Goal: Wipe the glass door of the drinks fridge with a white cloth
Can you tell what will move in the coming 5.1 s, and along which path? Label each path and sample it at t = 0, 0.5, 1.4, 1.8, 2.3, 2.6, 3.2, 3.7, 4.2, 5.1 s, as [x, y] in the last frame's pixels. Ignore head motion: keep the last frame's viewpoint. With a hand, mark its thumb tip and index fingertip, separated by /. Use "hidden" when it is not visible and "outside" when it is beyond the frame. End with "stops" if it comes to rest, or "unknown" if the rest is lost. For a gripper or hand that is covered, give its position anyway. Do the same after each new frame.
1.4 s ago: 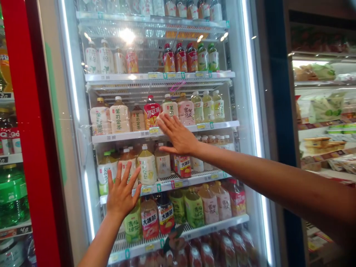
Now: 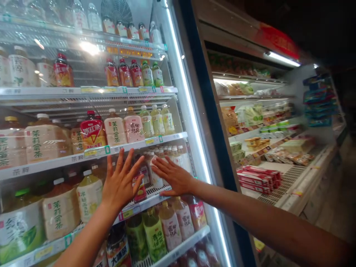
small white cloth: [155, 163] [166, 139] [102, 145] [86, 153] [94, 200] [92, 220] [113, 223] [102, 260] [98, 261] [117, 265]
left hand: [144, 175]/[145, 156] [144, 176]/[144, 156] [80, 191]/[75, 168] [76, 217]/[65, 199] [76, 242]/[64, 226] [76, 251]/[64, 235] [75, 251]/[69, 237] stops
right hand: [159, 186]/[156, 155] [157, 165]/[162, 139] [95, 186]/[97, 148] [76, 205]/[76, 165] [80, 259]/[81, 215] outside/[80, 229] [98, 259]/[104, 224] outside/[91, 248] outside/[88, 253] outside/[104, 251]

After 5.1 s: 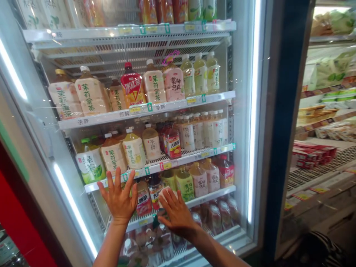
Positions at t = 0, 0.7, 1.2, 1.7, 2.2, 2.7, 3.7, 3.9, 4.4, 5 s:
small white cloth: [165, 196] [155, 147] [158, 146] [167, 141] [168, 135] [180, 154] [198, 135] [186, 96] [154, 89] [124, 155]
left hand: [134, 183]/[133, 171] [135, 183]/[133, 171] [135, 184]/[133, 172] [135, 183]/[132, 172] [135, 184]/[132, 172] [135, 184]/[133, 172] [175, 145]/[185, 125] [155, 135]/[163, 112] [123, 137]/[121, 113] [108, 151]/[102, 125]
right hand: [156, 206]/[155, 186] [145, 178]/[151, 154] [151, 183]/[152, 158] [160, 178]/[161, 152] [163, 173]/[161, 145] [182, 183]/[175, 160] [189, 157]/[196, 125] [174, 135]/[187, 99] [141, 135]/[147, 94] [133, 183]/[116, 151]

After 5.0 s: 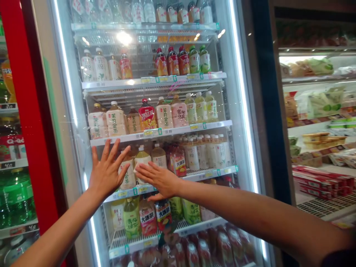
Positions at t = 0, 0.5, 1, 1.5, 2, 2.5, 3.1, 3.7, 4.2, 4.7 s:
small white cloth: [140, 170] [157, 154] [210, 122] [235, 125] [221, 163] [210, 189] [192, 167] [153, 196] [137, 195] [143, 170]
left hand: [130, 165]/[130, 146] [148, 168]/[151, 150] [175, 159]/[179, 141] [189, 169]/[197, 151] [198, 184]/[202, 168] [196, 196]/[199, 180] [182, 199]/[186, 182] [145, 201]/[144, 182] [129, 207]/[128, 188] unknown
right hand: [146, 195]/[135, 166] [166, 179]/[157, 155] [196, 144]/[205, 122] [209, 142]/[227, 123] [213, 182]/[224, 162] [203, 207]/[205, 182] [191, 202]/[190, 176] [164, 213]/[151, 193] [147, 214]/[131, 196] [149, 202]/[137, 180]

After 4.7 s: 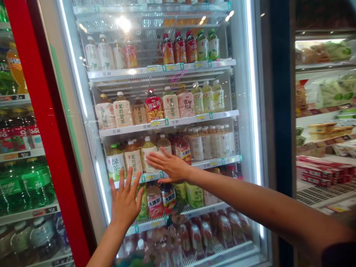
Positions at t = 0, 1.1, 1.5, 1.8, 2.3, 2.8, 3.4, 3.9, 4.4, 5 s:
small white cloth: [151, 158] [172, 139] [180, 131] [177, 144] [168, 132] hidden hidden [168, 138] hidden hidden
right hand: [158, 186]/[146, 167] [198, 156]/[202, 135] [198, 156]/[203, 136] [197, 156]/[204, 135] [197, 160]/[206, 142] [197, 159]/[205, 142] unknown

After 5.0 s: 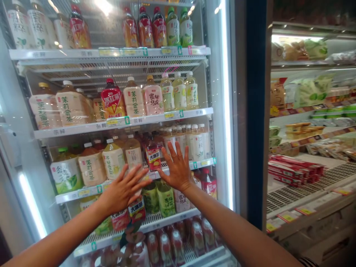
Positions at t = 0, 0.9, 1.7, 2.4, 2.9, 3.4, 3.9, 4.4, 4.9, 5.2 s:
small white cloth: hidden hidden [101, 188] [138, 175] hidden hidden hidden [79, 154] [81, 149] [82, 146]
left hand: [143, 193]/[153, 176] [131, 191]/[135, 171] [119, 202]/[121, 180] [147, 186]/[150, 165] [139, 187]/[150, 170] [132, 181]/[137, 159] [121, 180]/[121, 157] [104, 182]/[98, 157] [107, 195]/[103, 173] [111, 171]/[104, 149]

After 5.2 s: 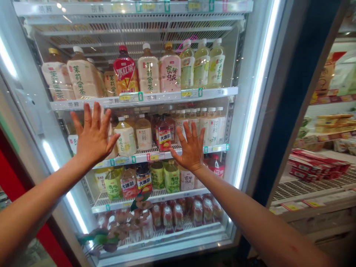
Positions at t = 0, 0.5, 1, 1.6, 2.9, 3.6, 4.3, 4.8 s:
small white cloth: [97, 119] [127, 128] [151, 136] [135, 135] hidden hidden hidden hidden
left hand: [124, 147]/[118, 123] [149, 153]/[152, 129] [162, 160]/[170, 136] [145, 163]/[156, 144] [137, 155]/[141, 133] [152, 155]/[163, 136] [152, 129]/[152, 103] [154, 178]/[158, 162]

